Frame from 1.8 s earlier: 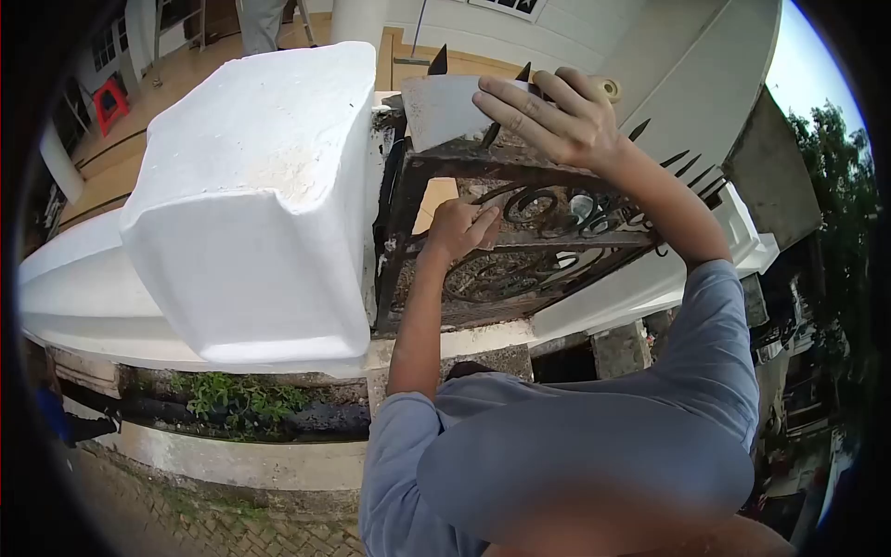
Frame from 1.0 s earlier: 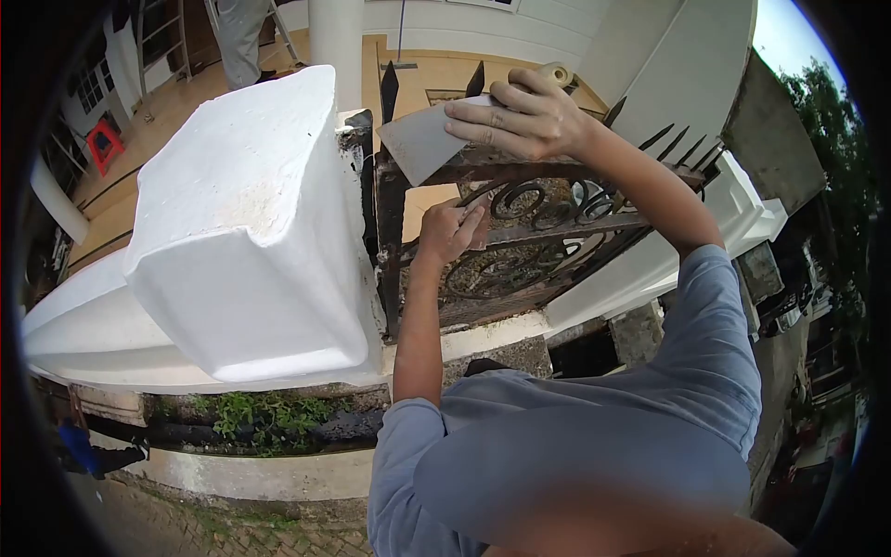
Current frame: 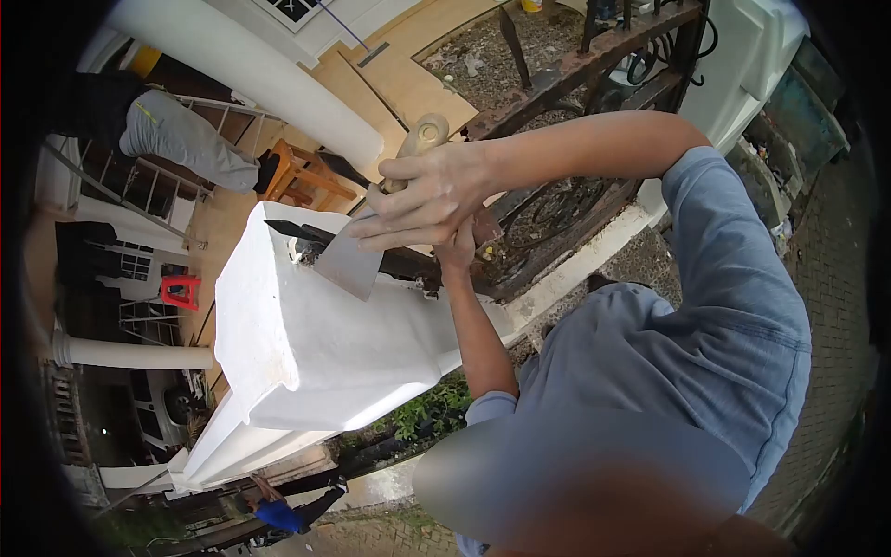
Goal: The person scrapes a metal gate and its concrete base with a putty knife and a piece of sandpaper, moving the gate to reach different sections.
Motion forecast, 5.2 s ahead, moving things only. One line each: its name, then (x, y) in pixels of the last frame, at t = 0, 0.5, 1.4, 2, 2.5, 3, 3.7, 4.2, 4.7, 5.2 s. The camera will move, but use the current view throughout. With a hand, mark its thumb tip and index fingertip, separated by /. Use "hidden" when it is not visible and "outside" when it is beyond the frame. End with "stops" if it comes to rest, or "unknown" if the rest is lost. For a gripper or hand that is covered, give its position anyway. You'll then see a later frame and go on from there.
putty knife with wooden handle: (379, 212) (303, 125) (252, 105) (484, 162) (513, 159) (519, 162) (522, 180) (518, 203) (492, 158) (423, 220)
piece of reddish sandpaper: (483, 227) (480, 222) (480, 221) (475, 220) (489, 185) (504, 190) (513, 214) (509, 238) (506, 230) (502, 218)
left hand: (450, 196)/(458, 207) (468, 206)/(467, 228) (466, 205)/(465, 227) (469, 245)/(451, 229) (276, 246)/(251, 242) (270, 201)/(257, 201) (253, 226)/(260, 227) (528, 215)/(514, 222) (516, 226)/(509, 217) (529, 217)/(522, 205)
right hand: (395, 221)/(365, 233) (313, 118)/(324, 125) (233, 109)/(252, 133) (504, 184)/(475, 144) (518, 186)/(521, 170) (532, 185)/(518, 175) (535, 208)/(525, 200) (531, 235)/(513, 226) (504, 180)/(477, 153) (430, 215)/(396, 242)

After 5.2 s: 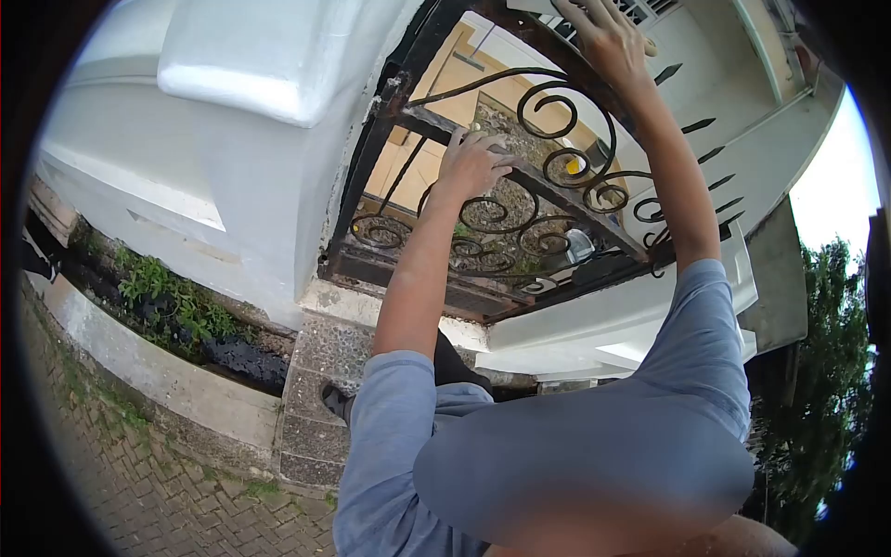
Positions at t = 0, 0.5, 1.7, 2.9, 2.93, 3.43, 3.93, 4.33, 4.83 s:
putty knife with wooden handle: (585, 17) (637, 11) (625, 8) (644, 5) outside (626, 2) (620, 4) (615, 6) (645, 16)
piece of reddish sandpaper: (490, 148) (500, 158) (504, 152) (508, 157) (507, 156) (502, 155) stops
left hand: (509, 169)/(512, 160) (506, 168)/(513, 159) (504, 169)/(490, 162) (508, 163)/(504, 151) stops
right hand: (582, 24)/outside (624, 4)/outside (621, 3)/outside (624, 2)/outside (617, 7)/outside outside unknown

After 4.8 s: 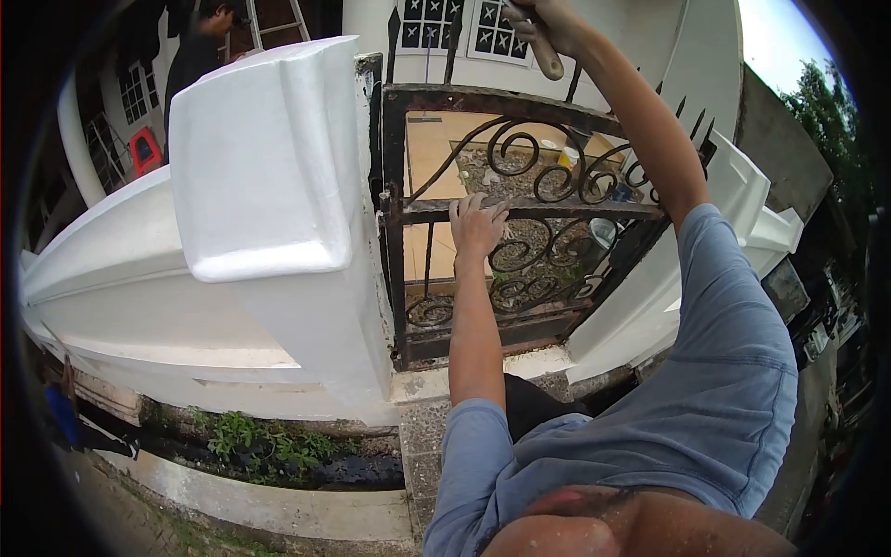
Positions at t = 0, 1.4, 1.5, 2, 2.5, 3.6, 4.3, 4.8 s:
putty knife with wooden handle: (532, 31) (485, 60) (481, 77) (587, 133) (594, 152) hidden (436, 308) (423, 282)
piece of reddish sandpaper: (494, 203) (495, 205) (496, 204) (496, 204) (496, 206) (472, 229) (480, 553) (528, 536)
left hand: (503, 213)/(497, 206) (505, 217)/(500, 208) (505, 216)/(500, 207) (506, 215)/(502, 205) (505, 217)/(502, 207) (487, 260)/(484, 254) (475, 547)/(481, 550) (522, 533)/(527, 534)
right hand: (501, 2)/(495, 8) (483, 76)/(468, 47) (484, 80)/(469, 49) (593, 146)/(575, 123) (591, 156)/(605, 134) (572, 87)/(546, 64) (445, 313)/(427, 299) (434, 286)/(427, 278)

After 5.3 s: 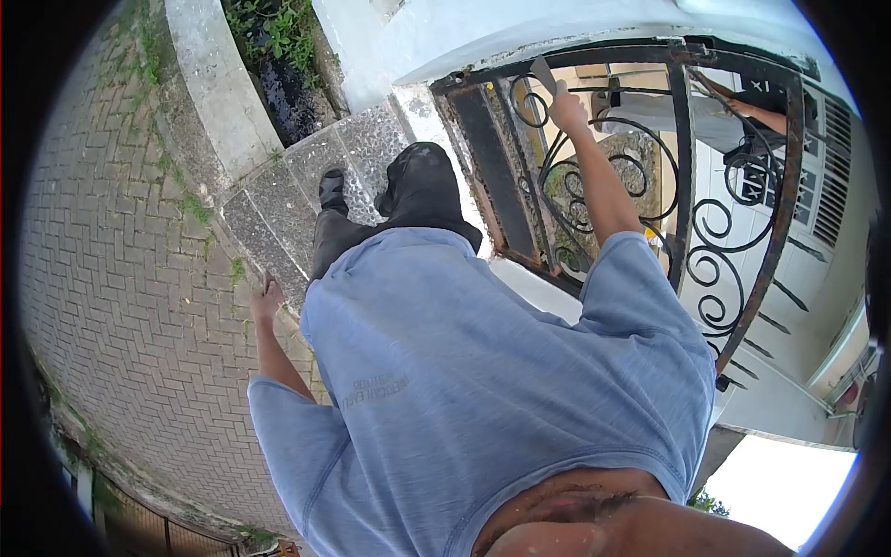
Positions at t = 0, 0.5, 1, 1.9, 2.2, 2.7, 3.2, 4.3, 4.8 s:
putty knife with wooden handle: (554, 86) (559, 92) (531, 86) (523, 86) (516, 98) (518, 97) (521, 159) (498, 114) (499, 117)
piece of reddish sandpaper: (270, 285) (285, 285) (294, 284) (290, 286) (287, 287) (292, 291) (283, 282) (266, 259) (267, 242)
left hand: (272, 280)/(270, 288) (284, 279)/(283, 283) (294, 277)/(293, 282) (291, 282)/(288, 285) (289, 281)/(287, 281) (291, 286)/(291, 291) (285, 276)/(285, 284) (275, 260)/(271, 265) (275, 239)/(270, 246)
right hand: (562, 101)/(568, 91) (552, 109)/(560, 103) (528, 103)/(537, 90) (526, 105)/(530, 97) (522, 102)/(523, 98) (515, 110)/(519, 105) (518, 153)/(519, 150) (490, 129)/(504, 109) (493, 135)/(504, 113)

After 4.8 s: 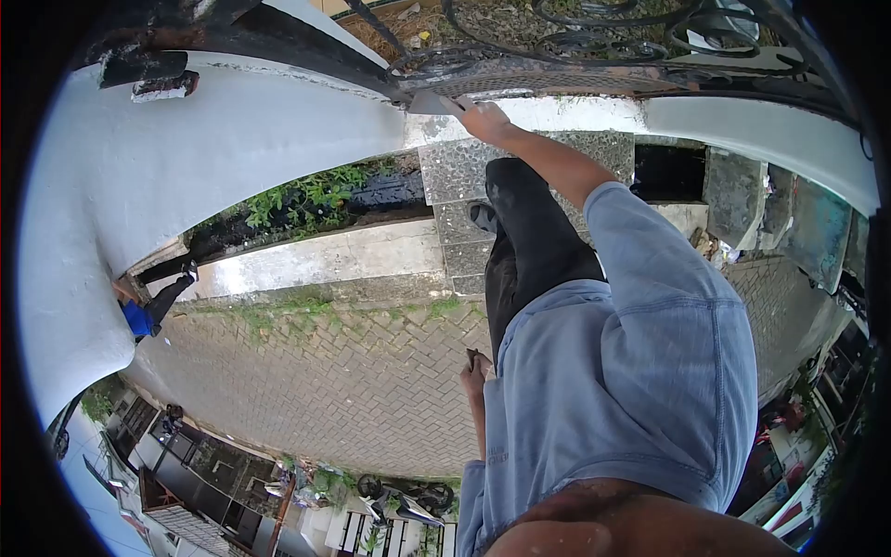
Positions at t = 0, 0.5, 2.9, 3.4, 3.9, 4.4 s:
putty knife with wooden handle: (448, 106) (434, 97) (589, 97) (600, 75) (591, 118) (583, 136)
piece of reddish sandpaper: (475, 361) (471, 369) (459, 362) (455, 333) (528, 149) (562, 128)
left hand: (476, 356)/(480, 357) (470, 364)/(474, 368) (463, 359)/(464, 366) (457, 329)/(458, 326) (526, 169)/(532, 145) (559, 130)/(559, 123)
right hand: (471, 120)/(444, 97) (455, 115)/(432, 86) (592, 85)/(584, 86) (596, 69)/(589, 70) (591, 113)/(582, 112) (587, 124)/(570, 121)

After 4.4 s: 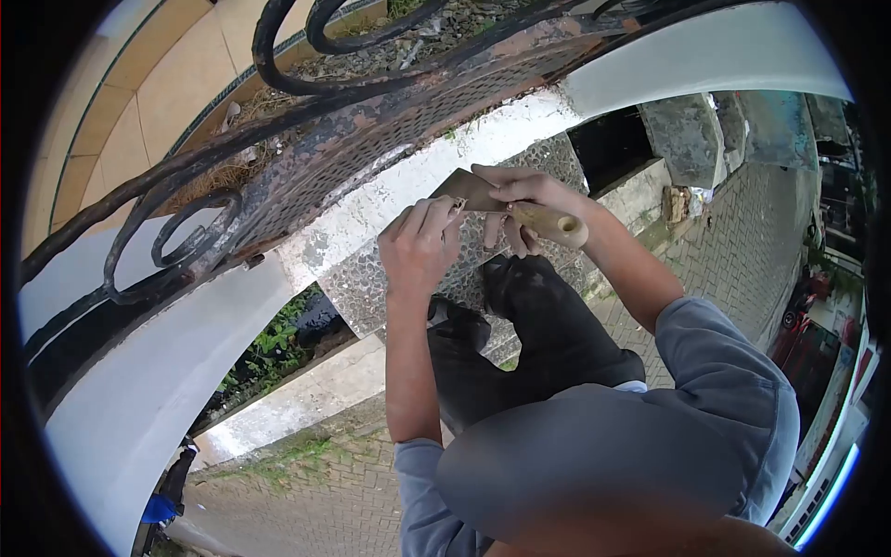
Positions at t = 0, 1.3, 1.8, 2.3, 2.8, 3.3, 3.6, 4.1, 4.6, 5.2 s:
putty knife with wooden handle: (501, 203) hidden hidden hidden (538, 127) (492, 117) (491, 128) (489, 130) (500, 113) (577, 143)
piece of reddish sandpaper: (458, 206) (308, 101) stops
left hand: (455, 211)/(448, 201) (335, 100)/(298, 92) stops
right hand: (498, 179)/(467, 184) (552, 14)/(533, 35) (510, 68)/(504, 65) (481, 98)/(478, 87) (669, 144)/(655, 55) (646, 70)/(569, 92) (669, 118)/(580, 122) (630, 92)/(552, 99) (654, 77)/(583, 92) (664, 162)/(603, 145)

